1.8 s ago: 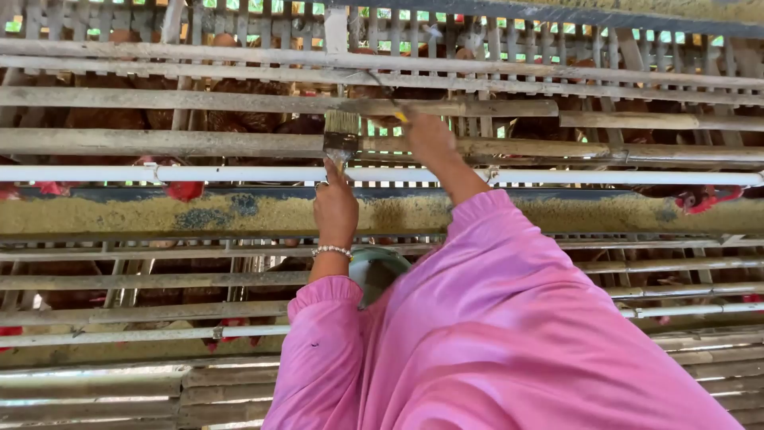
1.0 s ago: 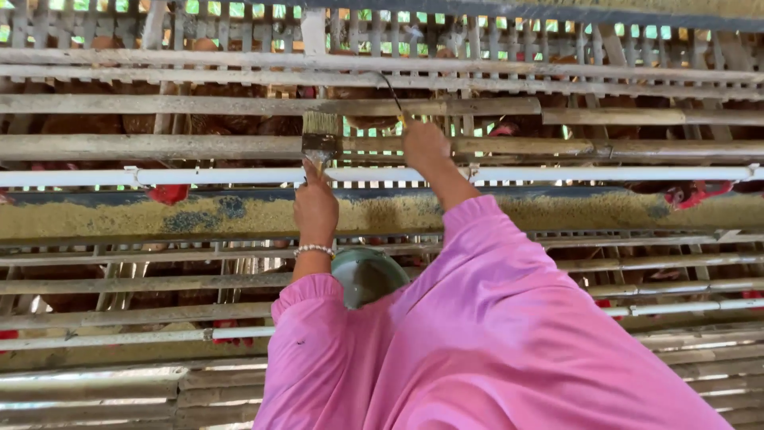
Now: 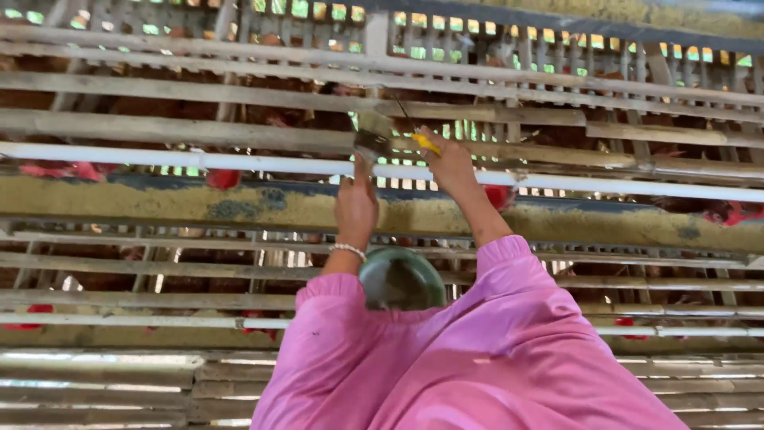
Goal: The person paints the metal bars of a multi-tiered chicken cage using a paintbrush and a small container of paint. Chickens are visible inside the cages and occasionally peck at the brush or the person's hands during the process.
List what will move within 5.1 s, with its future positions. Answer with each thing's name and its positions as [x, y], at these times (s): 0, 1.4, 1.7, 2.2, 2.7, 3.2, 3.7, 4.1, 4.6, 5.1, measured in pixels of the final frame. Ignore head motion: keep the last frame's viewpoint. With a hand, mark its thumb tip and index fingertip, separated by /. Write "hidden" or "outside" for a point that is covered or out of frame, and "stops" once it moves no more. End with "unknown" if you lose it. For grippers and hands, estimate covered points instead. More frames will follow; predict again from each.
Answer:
paintbrush with orange-tipped handle: [370, 145] [279, 139] [279, 141] [283, 139] [282, 136] [282, 135] [283, 138] [286, 138] [306, 143] [299, 141]
yellow-handled metal roller frame: [415, 134] [378, 105] [374, 106] [400, 116] [385, 112] [380, 105] [362, 117] [391, 155] [319, 157] [310, 160]
left hand: [367, 184]/[356, 155] [279, 169]/[269, 154] [278, 170]/[268, 153] [279, 169]/[271, 152] [279, 166]/[270, 149] [281, 167]/[273, 151] [280, 169]/[273, 152] [284, 173]/[278, 147] [331, 165]/[328, 178] [310, 163]/[320, 174]
right hand: [425, 149]/[423, 129] [391, 125]/[386, 107] [381, 124]/[379, 107] [410, 136]/[408, 118] [398, 138]/[393, 118] [389, 128]/[390, 111] [372, 137]/[364, 118] [394, 172]/[398, 152] [313, 190]/[322, 166] [315, 188]/[321, 179]

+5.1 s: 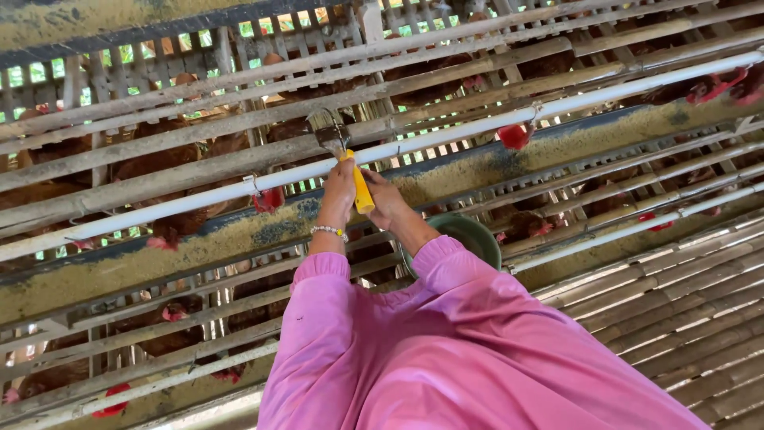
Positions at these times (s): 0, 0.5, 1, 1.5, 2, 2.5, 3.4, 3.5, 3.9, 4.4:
paintbrush with orange-tipped handle: [333, 141] [335, 154] [317, 81] [355, 84] [370, 75] [375, 90] [384, 77] [367, 80] [417, 75] [448, 60]
yellow-handled metal roller frame: [347, 155] [350, 161] [305, 149] [312, 148] [330, 147] [329, 143] [334, 142] [335, 140] [337, 141] [330, 138]
left hand: [351, 156]/[357, 166] [350, 163]/[352, 171] [313, 156]/[314, 170] [316, 156]/[317, 167] [333, 156]/[326, 161] [329, 151]/[331, 160] [333, 150]/[336, 161] [336, 150]/[337, 161] [337, 151]/[337, 162] [334, 148]/[329, 158]
right hand: [358, 180]/[357, 172] [367, 180]/[367, 176] [333, 100]/[331, 89] [374, 106]/[379, 97] [383, 97]/[385, 90] [397, 114]/[391, 113] [400, 99]/[403, 104] [387, 99]/[390, 106] [428, 87]/[431, 91] [452, 92]/[451, 90]

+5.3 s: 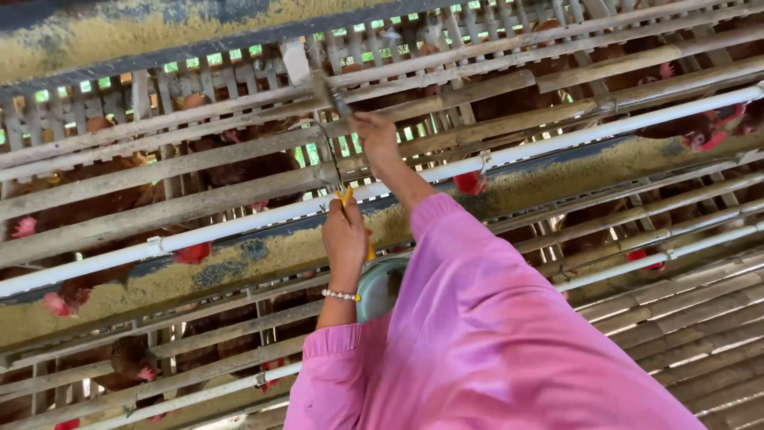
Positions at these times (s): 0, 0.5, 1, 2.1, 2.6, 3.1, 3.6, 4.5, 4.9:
paintbrush with orange-tipped handle: [339, 104] [383, 88] [466, 76] [440, 73] [397, 97] [407, 98] [384, 99] [327, 105] [340, 118]
yellow-handled metal roller frame: [341, 189] [367, 181] [383, 175] [382, 185] [364, 187] [353, 189] [347, 195] [307, 202] [319, 197]
left hand: [352, 200]/[355, 209] [374, 202]/[366, 193] [390, 200]/[380, 189] [385, 212]/[375, 205] [369, 212]/[361, 206] [364, 216]/[354, 210] [354, 220]/[346, 213] [314, 226]/[311, 223] [326, 223]/[320, 219]
right hand: [357, 130]/[353, 115] [409, 102]/[395, 99] [469, 107]/[472, 93] [458, 77]/[466, 86] [413, 121]/[406, 118] [421, 123]/[419, 124] [391, 123]/[385, 107] [332, 131]/[332, 120] [355, 141]/[349, 132]

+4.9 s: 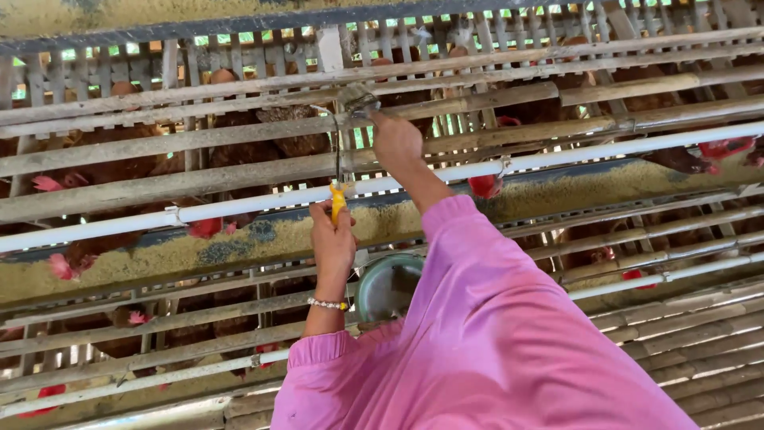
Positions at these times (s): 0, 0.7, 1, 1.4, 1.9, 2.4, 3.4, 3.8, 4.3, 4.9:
paintbrush with orange-tipped handle: [364, 107] [438, 90] [444, 92] [359, 128] [327, 131] [430, 119] [440, 141] [453, 128] [412, 140] [419, 156]
yellow-handled metal roller frame: [338, 184] [329, 185] [331, 183] [314, 196] [303, 208] [370, 200] [428, 200] [414, 224] [388, 227] [393, 233]
left hand: [343, 210]/[336, 205] [334, 212]/[330, 207] [335, 210]/[330, 206] [320, 220]/[314, 214] [305, 233]/[302, 227] [370, 226]/[366, 220] [435, 225]/[424, 220] [418, 250]/[411, 246] [397, 251]/[388, 246] [397, 256]/[390, 250]
right hand: [377, 132]/[371, 123] [459, 119]/[456, 121] [467, 119]/[471, 121] [377, 162]/[371, 146] [344, 158]/[344, 159] [452, 146]/[443, 140] [453, 156]/[446, 149] [473, 132]/[476, 141] [439, 160]/[435, 161] [450, 169]/[437, 163]

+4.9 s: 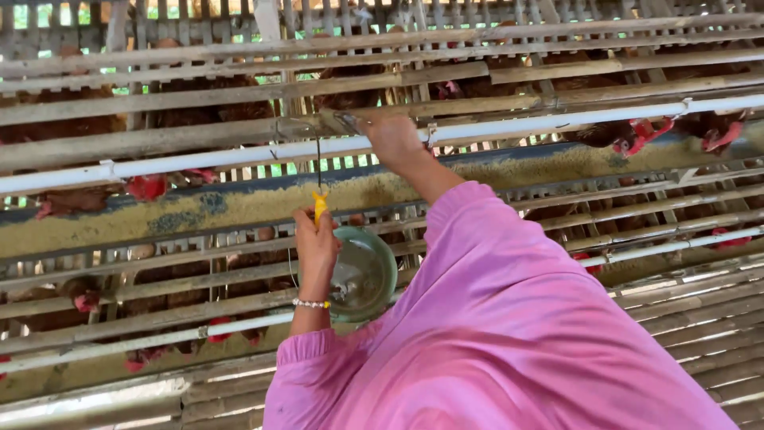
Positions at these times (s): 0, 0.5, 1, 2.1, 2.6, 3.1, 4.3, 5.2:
paintbrush with orange-tipped handle: [352, 124] [444, 114] [431, 109] [428, 112] [395, 110] [419, 114] [498, 105] [477, 114]
yellow-handled metal roller frame: [320, 192] [376, 179] [395, 172] [392, 186] [392, 186] [388, 186] [430, 171] [454, 175]
left hand: [322, 212]/[319, 210] [377, 199]/[372, 198] [399, 193]/[394, 192] [397, 206]/[390, 207] [396, 205]/[391, 206] [392, 207]/[386, 207] [434, 191]/[427, 190] [459, 195]/[450, 194]
right hand: [381, 138]/[370, 132] [458, 129]/[450, 119] [450, 111]/[444, 115] [451, 93]/[452, 108] [411, 113]/[398, 108] [439, 117]/[432, 114] [526, 107]/[531, 114] [504, 125]/[500, 128]

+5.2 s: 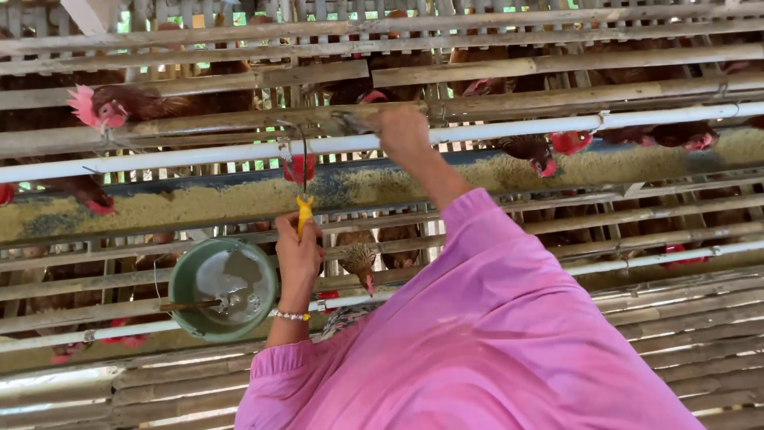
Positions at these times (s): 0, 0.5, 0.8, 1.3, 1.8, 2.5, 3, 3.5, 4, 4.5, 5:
paintbrush with orange-tipped handle: [356, 122] [351, 122] [312, 121] [295, 136] [295, 126] [320, 128] [357, 127] [391, 118] [375, 120] [398, 131] [403, 116]
yellow-handled metal roller frame: [304, 197] [279, 205] [263, 205] [263, 210] [263, 209] [271, 204] [300, 198] [315, 202] [305, 207] stops
left hand: [305, 222]/[303, 217] [282, 231]/[279, 226] [267, 231]/[266, 227] [264, 236]/[264, 229] [261, 236]/[263, 230] [269, 231]/[270, 226] [294, 226]/[295, 218] [312, 228]/[311, 221] [305, 235]/[302, 226] stops
right hand: [388, 135]/[384, 138] [362, 132]/[363, 110] [319, 125]/[312, 115] [300, 144]/[296, 139] [304, 140]/[298, 133] [327, 142]/[321, 133] [364, 146]/[363, 137] [394, 122]/[392, 116] [380, 134]/[380, 134] [403, 136]/[403, 136] [405, 121]/[405, 117]

